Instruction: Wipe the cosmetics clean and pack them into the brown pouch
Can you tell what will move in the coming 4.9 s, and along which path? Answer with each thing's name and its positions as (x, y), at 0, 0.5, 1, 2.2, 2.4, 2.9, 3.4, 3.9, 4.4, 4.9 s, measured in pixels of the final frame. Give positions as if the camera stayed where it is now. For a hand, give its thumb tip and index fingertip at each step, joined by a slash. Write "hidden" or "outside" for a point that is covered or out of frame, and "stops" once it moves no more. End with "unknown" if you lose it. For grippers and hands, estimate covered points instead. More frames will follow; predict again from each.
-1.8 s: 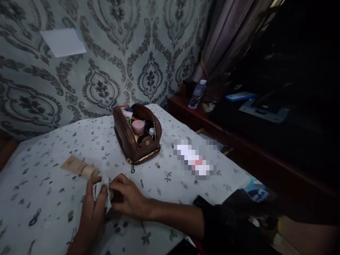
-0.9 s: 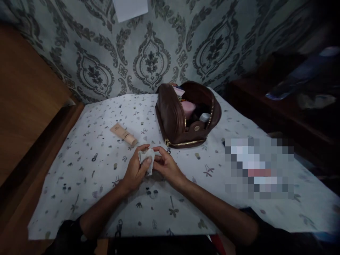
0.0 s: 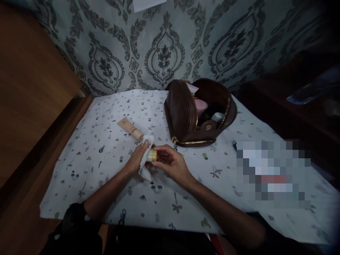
white wipe: (146, 157) (152, 152) (154, 163) (154, 156) (151, 154) (138, 141) (144, 151) (146, 152) stops
small jar with yellow lid: (152, 155) (160, 147) (171, 154) (197, 109) stops
left hand: (148, 140)/(154, 154) (157, 149)/(155, 146) (157, 163)/(159, 157) (157, 156)/(156, 151) (153, 151)/(152, 147) (142, 139)/(140, 137) (147, 150)/(146, 144) (147, 153)/(148, 146) stops
right hand: (152, 163)/(153, 150) (159, 153)/(159, 145) (178, 145)/(172, 153) (215, 101)/(212, 98) (260, 91)/(252, 103) (248, 121)/(233, 126) (205, 120)/(207, 111) (209, 125)/(205, 118) (209, 125)/(204, 115) (210, 127)/(203, 115)

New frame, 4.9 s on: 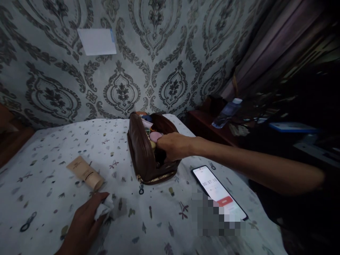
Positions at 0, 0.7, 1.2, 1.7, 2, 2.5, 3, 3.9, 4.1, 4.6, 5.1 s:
white wipe: (104, 208) (104, 207) (105, 208) (106, 209) (106, 210) (57, 187) (81, 160) (110, 215) (99, 200) (67, 190) (109, 221)
small jar with yellow lid: (152, 145) (152, 145) (155, 140) (160, 145) (160, 146) (159, 148) stops
beige cosmetic tube: (86, 173) (86, 173) (86, 173) (86, 173) (86, 173) (86, 173) (91, 173) (92, 198) (96, 201) (95, 203) (88, 203)
left hand: (103, 209)/(107, 196) (105, 209)/(108, 195) (105, 208)/(108, 195) (107, 211)/(109, 197) (106, 212)/(109, 198) (73, 180)/(73, 180) (85, 158)/(85, 158) (117, 213)/(117, 193) (103, 202)/(105, 190) (68, 189)/(69, 186) (98, 226)/(109, 210)
right hand: (166, 161)/(159, 149) (161, 154)/(161, 153) (155, 145)/(153, 144) (160, 146)/(155, 143) (162, 148)/(157, 149) (149, 154)/(148, 157) (88, 193)/(96, 181) (115, 224)/(109, 216) (109, 224)/(110, 219) (108, 226)/(108, 217) (109, 226)/(109, 216)

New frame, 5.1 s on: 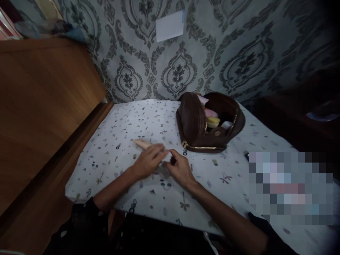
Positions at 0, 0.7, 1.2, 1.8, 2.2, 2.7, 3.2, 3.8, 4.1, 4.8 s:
white wipe: (166, 157) (135, 142) (138, 135) (148, 144) (139, 135) (170, 158) (138, 148) (136, 137) (145, 134) (140, 129)
beige cosmetic tube: (149, 148) (153, 151) (155, 152) (156, 152) (152, 153) (145, 151) (156, 156) (155, 159) (157, 160) (158, 151)
left hand: (160, 156)/(166, 152) (135, 137)/(134, 143) (138, 136)/(139, 132) (149, 141)/(147, 144) (139, 132)/(138, 136) (171, 165)/(171, 152) (139, 152)/(138, 148) (137, 138)/(135, 142) (148, 135)/(148, 127) (147, 123)/(148, 123)
right hand: (164, 161)/(164, 157) (163, 158)/(164, 157) (166, 152)/(164, 155) (166, 151)/(164, 155) (164, 157)/(162, 153) (167, 160)/(165, 161) (168, 152)/(169, 162) (166, 163)/(156, 157) (164, 166)/(154, 154) (171, 163)/(158, 153)

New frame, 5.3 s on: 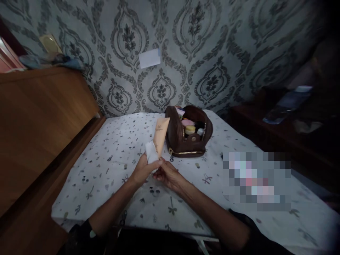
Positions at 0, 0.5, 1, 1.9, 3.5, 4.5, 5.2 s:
white wipe: (151, 153) (147, 155) (157, 148) (157, 159) hidden (156, 153) (142, 148)
beige cosmetic tube: (160, 138) (169, 147) (206, 129) (192, 121) (188, 118) (188, 123) (189, 123)
left hand: (165, 160)/(160, 159) (149, 158)/(147, 152) (158, 152)/(154, 147) (159, 163)/(156, 157) unknown
right hand: (156, 157)/(153, 162) (164, 151)/(156, 152) (209, 124)/(195, 131) (187, 118)/(191, 114) (186, 118)/(188, 116) (187, 113)/(185, 114) (195, 96)/(189, 109)

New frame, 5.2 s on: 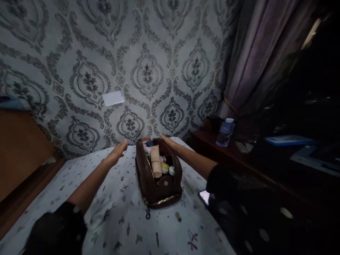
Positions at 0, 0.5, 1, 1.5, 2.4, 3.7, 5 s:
left hand: (128, 139)/(129, 144) (141, 134)/(145, 140) (144, 132)/(143, 134) (146, 132)/(142, 132) (148, 142)/(153, 139) (151, 158)/(149, 155) (159, 181)/(158, 157)

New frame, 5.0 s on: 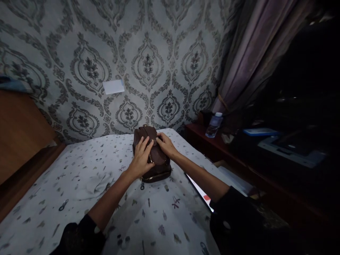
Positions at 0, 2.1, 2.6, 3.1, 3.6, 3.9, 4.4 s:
right hand: (156, 138)/(154, 136) (146, 158)/(154, 145) (147, 158)/(155, 145) (146, 158)/(155, 145) (147, 158)/(152, 147) (149, 158)/(152, 147) (149, 158)/(153, 147)

